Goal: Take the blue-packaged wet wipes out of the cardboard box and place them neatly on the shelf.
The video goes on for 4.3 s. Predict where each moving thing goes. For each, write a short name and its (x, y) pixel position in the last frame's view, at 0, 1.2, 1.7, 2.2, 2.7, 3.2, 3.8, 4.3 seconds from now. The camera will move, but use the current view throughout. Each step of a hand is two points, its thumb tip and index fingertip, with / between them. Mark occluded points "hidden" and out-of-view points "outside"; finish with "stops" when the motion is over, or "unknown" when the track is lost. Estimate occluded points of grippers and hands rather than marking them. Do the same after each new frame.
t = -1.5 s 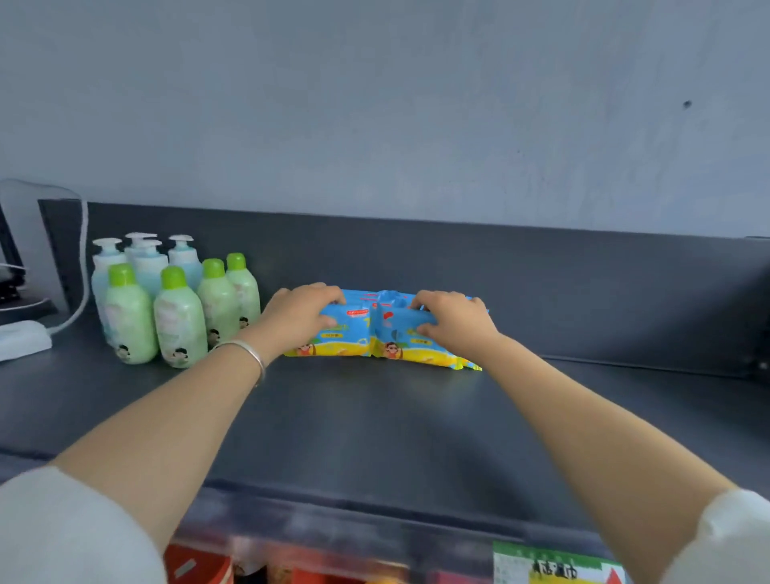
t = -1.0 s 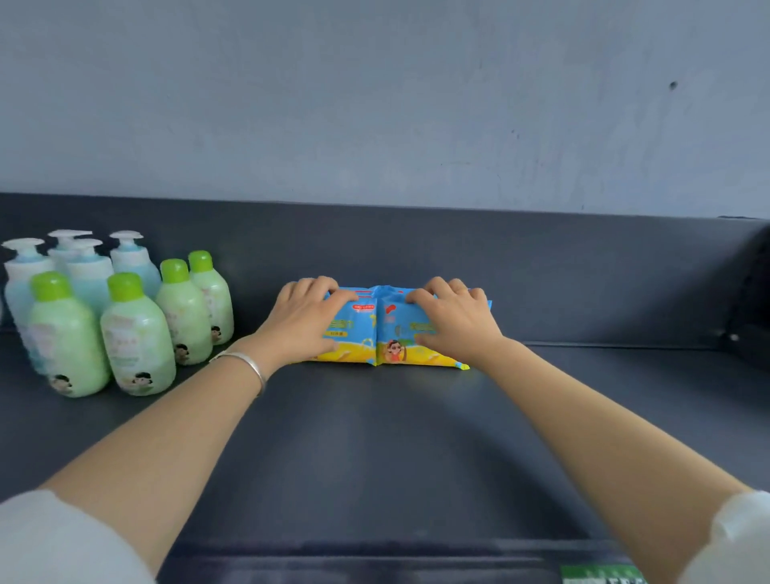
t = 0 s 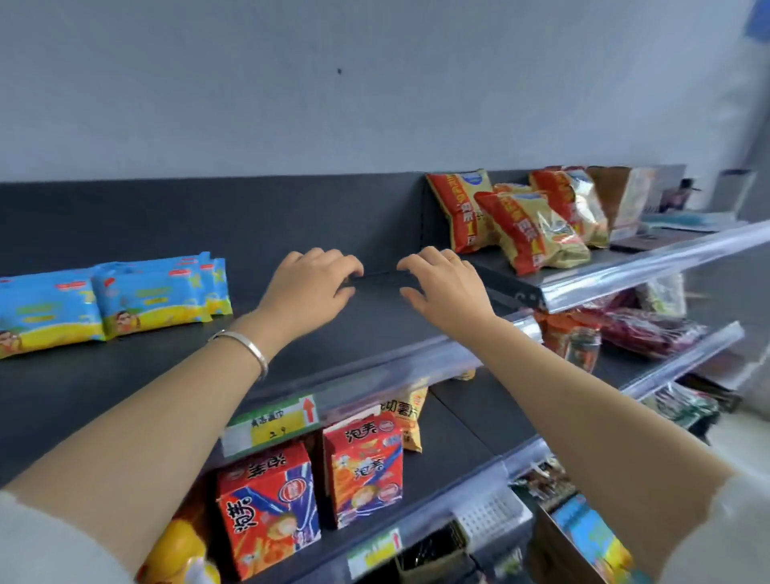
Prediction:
blue and yellow wet wipes pack: hidden (614, 517) (613, 524) (620, 537) (658, 459) (645, 369) (475, 284) (129, 299)
blue and yellow wet wipes pack: hidden (722, 542) (726, 552) (712, 544) (726, 482) (685, 376) (522, 285) (254, 278)
left hand: (353, 283)/(359, 267) (664, 468)/(666, 461) (602, 503)/(600, 492) (604, 526)/(590, 510) (634, 453)/(626, 442) (618, 354)/(605, 342) (453, 250)/(442, 231) (119, 266)/(119, 237)
right hand: (403, 285)/(400, 260) (731, 489)/(724, 473) (690, 538)/(705, 533) (701, 545)/(706, 539) (726, 485)/(737, 491) (686, 374)/(680, 373) (526, 270)/(528, 257) (262, 260)/(261, 237)

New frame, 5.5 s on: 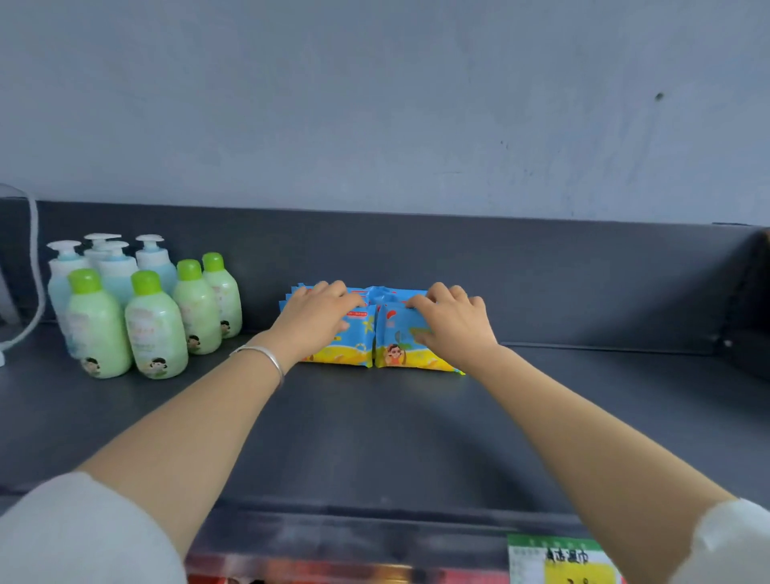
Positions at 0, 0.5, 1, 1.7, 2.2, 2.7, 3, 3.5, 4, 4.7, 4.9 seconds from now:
blue and yellow wet wipes pack: (333, 334) (344, 332) (351, 309) stops
left hand: (344, 312)/(363, 293) (340, 340)/(363, 292) (388, 336)/(400, 306) outside outside outside outside outside outside outside outside
right hand: (414, 329)/(410, 297) (415, 340)/(410, 298) (452, 348)/(450, 307) outside outside outside outside outside outside outside outside

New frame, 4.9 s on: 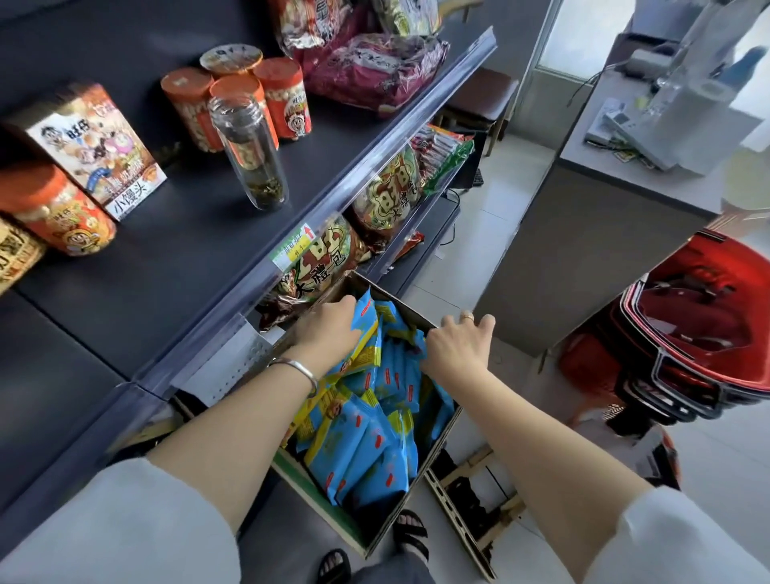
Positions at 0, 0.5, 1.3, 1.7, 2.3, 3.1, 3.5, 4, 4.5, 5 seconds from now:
blue and yellow wet wipes pack: (355, 334) (337, 301) outside hidden hidden hidden hidden hidden hidden hidden
blue and yellow wet wipes pack: (433, 371) (414, 312) outside hidden hidden hidden hidden hidden hidden hidden
left hand: (354, 324)/(342, 317) (331, 292)/(322, 272) outside unknown
right hand: (425, 350)/(436, 345) (419, 288)/(426, 293) outside unknown

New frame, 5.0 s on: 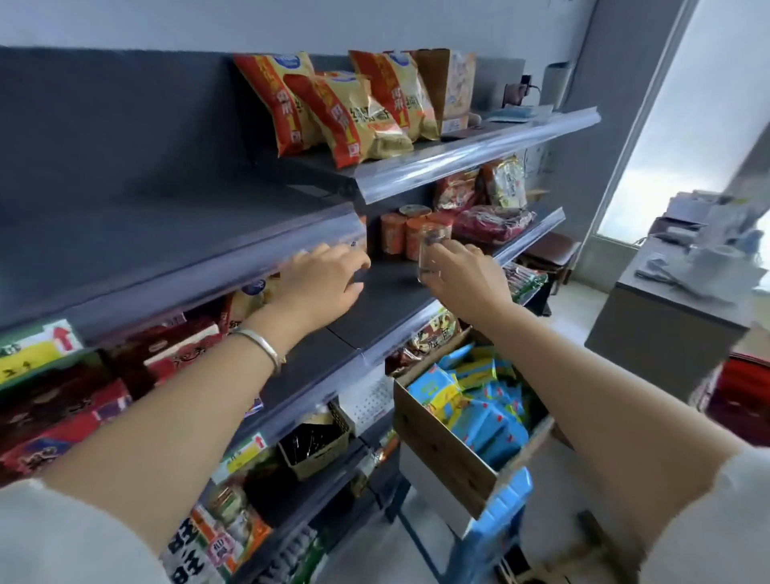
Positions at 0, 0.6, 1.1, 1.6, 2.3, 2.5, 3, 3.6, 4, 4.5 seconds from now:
blue and yellow wet wipes pack: hidden hidden (468, 415) (468, 415) (461, 412) (463, 408) (486, 341) (456, 273) (321, 239) outside
blue and yellow wet wipes pack: hidden hidden (485, 436) (485, 436) (481, 431) (482, 427) (514, 354) (504, 285) (401, 243) outside
left hand: (361, 274)/(366, 255) (462, 343)/(465, 336) (475, 388)/(479, 380) (486, 401)/(488, 397) (461, 397)/(475, 400) (461, 395)/(475, 398) (471, 332)/(475, 330) (441, 267)/(441, 264) (295, 225)/(293, 222) outside
right hand: (426, 270)/(429, 259) (491, 342)/(489, 332) (502, 396)/(506, 393) (509, 403)/(507, 399) (488, 420)/(500, 414) (494, 412)/(498, 407) (524, 339)/(527, 330) (509, 260)/(509, 270) (405, 196)/(411, 215) outside

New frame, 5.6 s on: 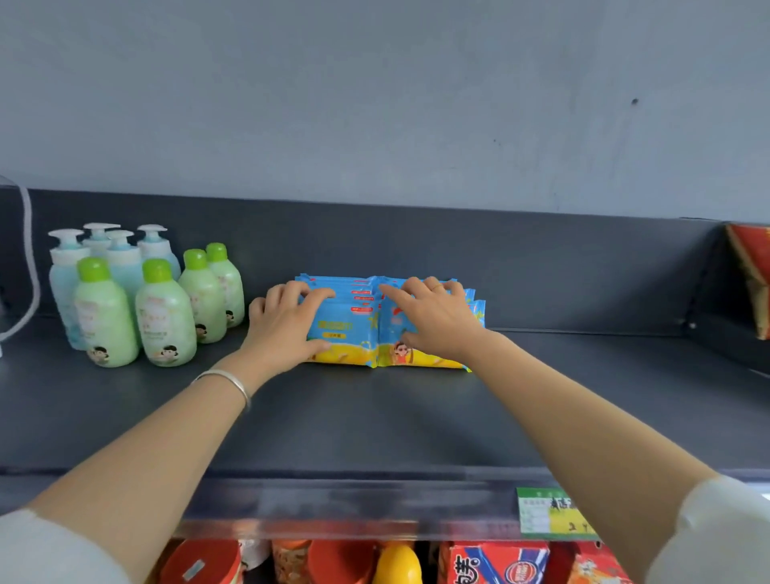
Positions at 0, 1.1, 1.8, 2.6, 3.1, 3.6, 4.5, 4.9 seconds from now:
blue and yellow wet wipes pack: (333, 331) (380, 359) stops
blue and yellow wet wipes pack: (422, 335) (442, 348) stops
left hand: (332, 339)/(329, 288) (673, 389)/(676, 368) outside outside outside outside outside outside
right hand: (401, 331)/(382, 281) (750, 431)/(753, 399) outside outside outside outside outside outside

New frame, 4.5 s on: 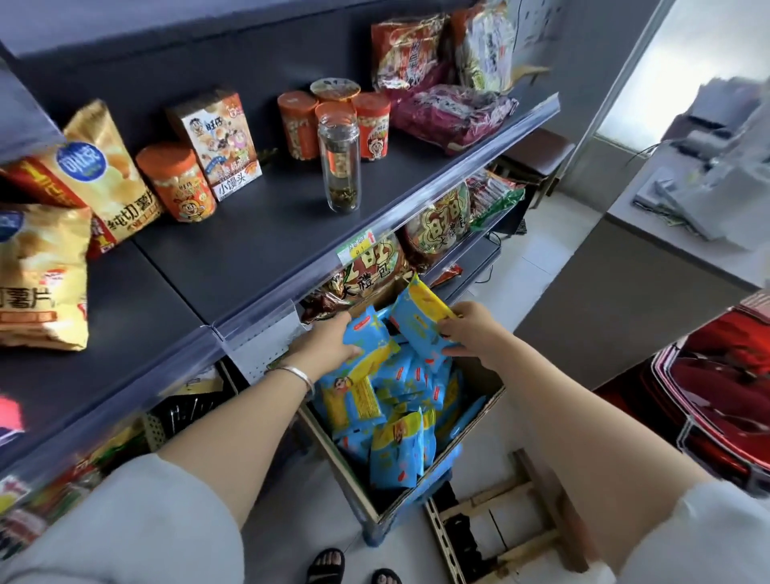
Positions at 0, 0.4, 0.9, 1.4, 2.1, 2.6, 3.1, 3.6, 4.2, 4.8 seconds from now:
blue and yellow wet wipes pack: (360, 349) (299, 209) hidden hidden hidden hidden hidden hidden hidden hidden
blue and yellow wet wipes pack: (422, 319) (404, 192) outside hidden hidden hidden hidden hidden hidden hidden
left hand: (361, 348)/(347, 332) (301, 203)/(279, 185) outside unknown
right hand: (438, 324)/(440, 322) (424, 209)/(422, 191) outside unknown

